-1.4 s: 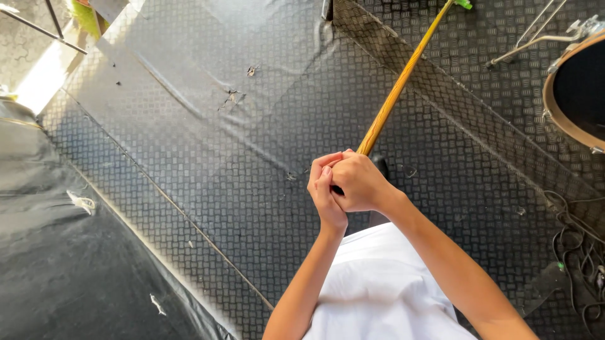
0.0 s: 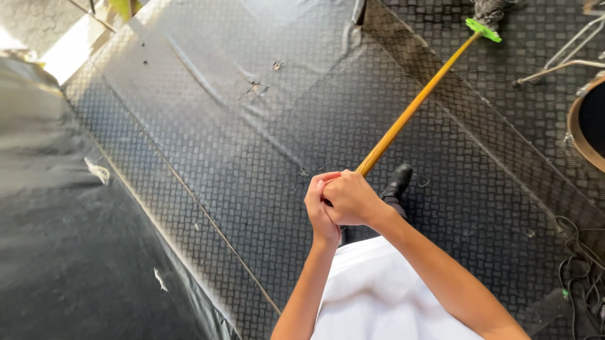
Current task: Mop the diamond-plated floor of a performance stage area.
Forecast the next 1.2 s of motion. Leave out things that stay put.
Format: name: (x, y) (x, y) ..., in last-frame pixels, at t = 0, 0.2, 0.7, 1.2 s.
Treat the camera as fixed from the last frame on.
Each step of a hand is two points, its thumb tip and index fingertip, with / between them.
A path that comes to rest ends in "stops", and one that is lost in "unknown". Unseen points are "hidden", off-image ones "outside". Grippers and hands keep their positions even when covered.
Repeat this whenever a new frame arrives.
string mop with wooden handle and green head: (423, 95) (411, 109) (462, 60) outside
left hand: (318, 183)/(338, 176) (315, 189)/(335, 184) (353, 140)/(374, 136) (455, 65)/(474, 62)
right hand: (321, 200)/(333, 203) (318, 209)/(328, 211) (354, 160)/(365, 164) (444, 94)/(447, 98)

